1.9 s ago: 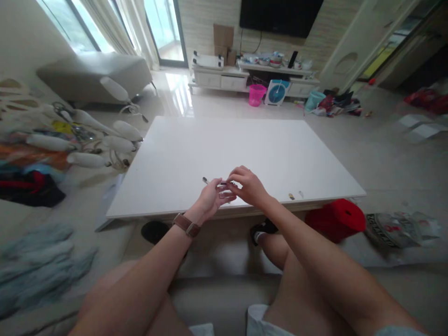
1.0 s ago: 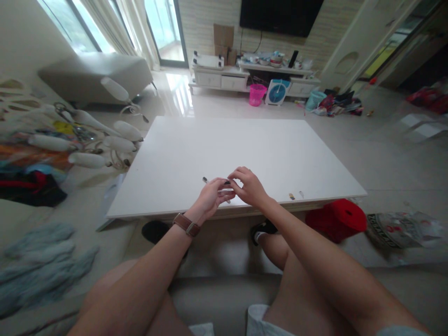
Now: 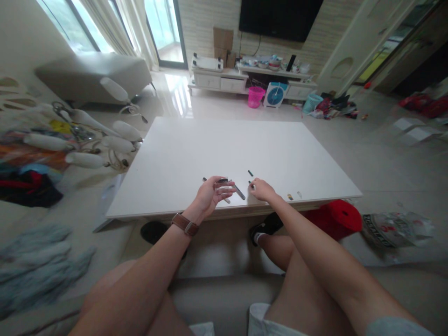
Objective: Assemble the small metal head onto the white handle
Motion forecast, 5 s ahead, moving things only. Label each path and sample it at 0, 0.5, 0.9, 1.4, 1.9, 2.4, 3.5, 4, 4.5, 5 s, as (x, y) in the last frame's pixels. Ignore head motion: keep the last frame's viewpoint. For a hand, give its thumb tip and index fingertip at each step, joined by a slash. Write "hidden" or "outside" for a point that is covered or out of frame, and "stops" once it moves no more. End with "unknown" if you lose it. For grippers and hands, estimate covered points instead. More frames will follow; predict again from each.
small dark razor blade cartridge: (251, 184) (252, 188) (250, 185) (231, 167) (222, 178) (221, 179) (223, 178) (224, 179) (219, 177) (220, 177)
right hand: (252, 190)/(250, 188) (255, 190)/(253, 187) (252, 188)/(250, 188) (234, 170)/(228, 170) (228, 181)/(224, 182) (226, 185)/(222, 185) (233, 180)/(228, 180) (243, 172)/(238, 171) (252, 188)/(251, 177) (251, 189)/(248, 178)

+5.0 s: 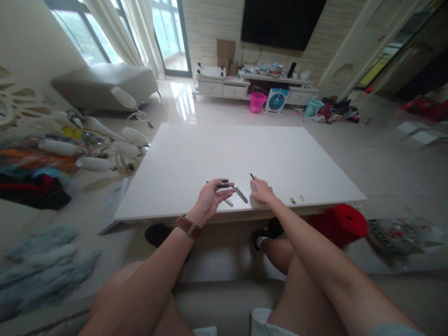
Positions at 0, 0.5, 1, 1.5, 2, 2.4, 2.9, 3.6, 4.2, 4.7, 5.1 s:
small dark razor blade cartridge: (252, 176) (252, 176) (253, 188) (251, 185) (235, 185) (233, 187) (230, 187) (240, 185) (228, 189) stops
right hand: (254, 192)/(251, 182) (253, 190)/(251, 180) (253, 189)/(253, 188) (251, 189)/(249, 186) (234, 183)/(233, 184) (230, 188)/(229, 190) (232, 189)/(231, 188) (244, 185)/(247, 183) (231, 189)/(231, 189) stops

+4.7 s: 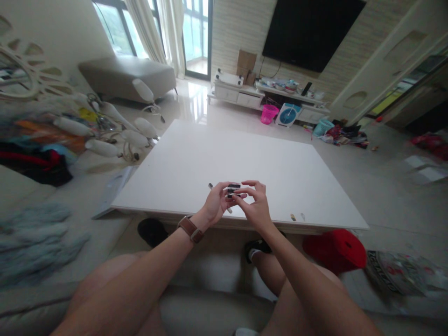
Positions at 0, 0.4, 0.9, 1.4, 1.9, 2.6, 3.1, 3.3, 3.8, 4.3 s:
small dark razor blade cartridge: (233, 190) (234, 189) (234, 189) (234, 189) (234, 188) (244, 192) (242, 191) (240, 192) stops
small dark razor blade cartridge: (234, 186) (233, 184) (232, 184) (233, 185) (234, 184) (248, 189) (246, 188) (243, 188) (238, 186) (239, 187)
small dark razor blade cartridge: (231, 196) (231, 195) (235, 193) (237, 195) (234, 194) (240, 196) stops
left hand: (231, 185)/(239, 185) (233, 189)/(237, 184) (235, 193)/(237, 185) (238, 194)/(239, 185) (231, 187)/(239, 181) (245, 198)/(249, 182) (243, 198)/(245, 183) (242, 198)/(245, 180) (243, 194)/(236, 177) (243, 199)/(236, 176)
right hand: (235, 195)/(234, 194) (237, 195)/(235, 195) (243, 194)/(240, 187) (243, 195)/(239, 190) (242, 195)/(238, 190) (254, 183)/(246, 182) (249, 185)/(244, 183) (249, 186)/(242, 184) (245, 187)/(237, 185) (244, 187)/(238, 186)

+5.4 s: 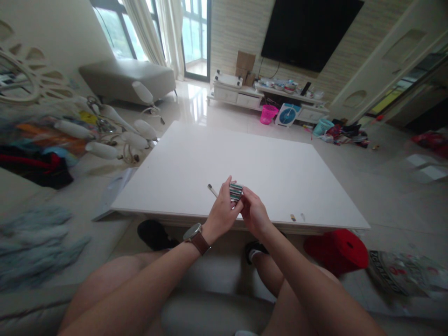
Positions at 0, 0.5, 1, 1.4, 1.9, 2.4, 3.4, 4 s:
small dark razor blade cartridge: (236, 191) (236, 192) (234, 193) (234, 192) (232, 194) (225, 186) (197, 176) (199, 173)
small dark razor blade cartridge: (237, 187) (236, 187) (235, 187) (235, 187) (233, 188) (227, 180) hidden hidden
small dark razor blade cartridge: (235, 197) (235, 197) (234, 197) (234, 197) (233, 199) (225, 191) (202, 173) (201, 170)
left hand: (241, 199)/(234, 176) (241, 199)/(233, 176) (242, 199)/(233, 177) (241, 199)/(233, 177) (239, 197)/(232, 177) (234, 186)/(235, 181) (207, 179)/(209, 178) (205, 176)/(205, 179)
right hand: (241, 188)/(235, 186) (241, 189)/(234, 187) (240, 189)/(233, 187) (239, 190)/(234, 187) (235, 193)/(234, 188) (234, 193)/(235, 185) (205, 175)/(203, 176) (203, 171)/(204, 172)

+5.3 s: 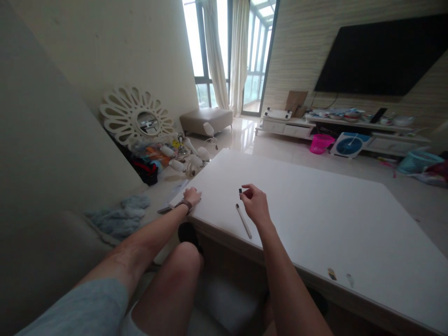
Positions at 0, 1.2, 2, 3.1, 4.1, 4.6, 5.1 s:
small dark razor blade cartridge: (241, 193) (273, 187) (257, 190) (251, 194) (247, 192) stops
gray metal razor handle: hidden (262, 214) (244, 205) (248, 208) (243, 208) stops
left hand: (202, 194)/(199, 192) (267, 210)/(267, 211) (246, 190)/(251, 198) (249, 200)/(251, 209) (244, 198)/(246, 209) stops
right hand: (242, 194)/(240, 188) (272, 187)/(274, 183) (259, 189)/(262, 189) (256, 194)/(259, 193) (253, 194)/(254, 197) stops

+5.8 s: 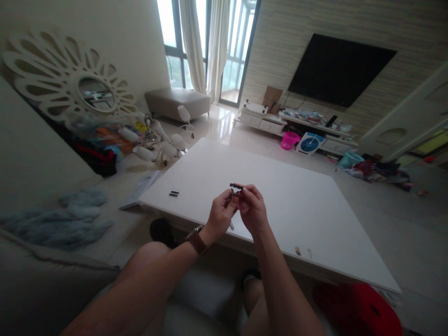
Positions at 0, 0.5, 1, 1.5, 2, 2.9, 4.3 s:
left hand: (240, 197)/(236, 204) (239, 197)/(235, 204) (240, 197)/(237, 203) (240, 196)/(238, 203) (240, 197)/(236, 204) (234, 194)/(236, 202) (231, 189)/(230, 197)
right hand: (243, 189)/(243, 191) (242, 189)/(241, 190) (242, 189)/(242, 190) (246, 189)/(239, 184) (244, 191)/(240, 183) (244, 190)/(241, 185) (239, 187)/(236, 183)

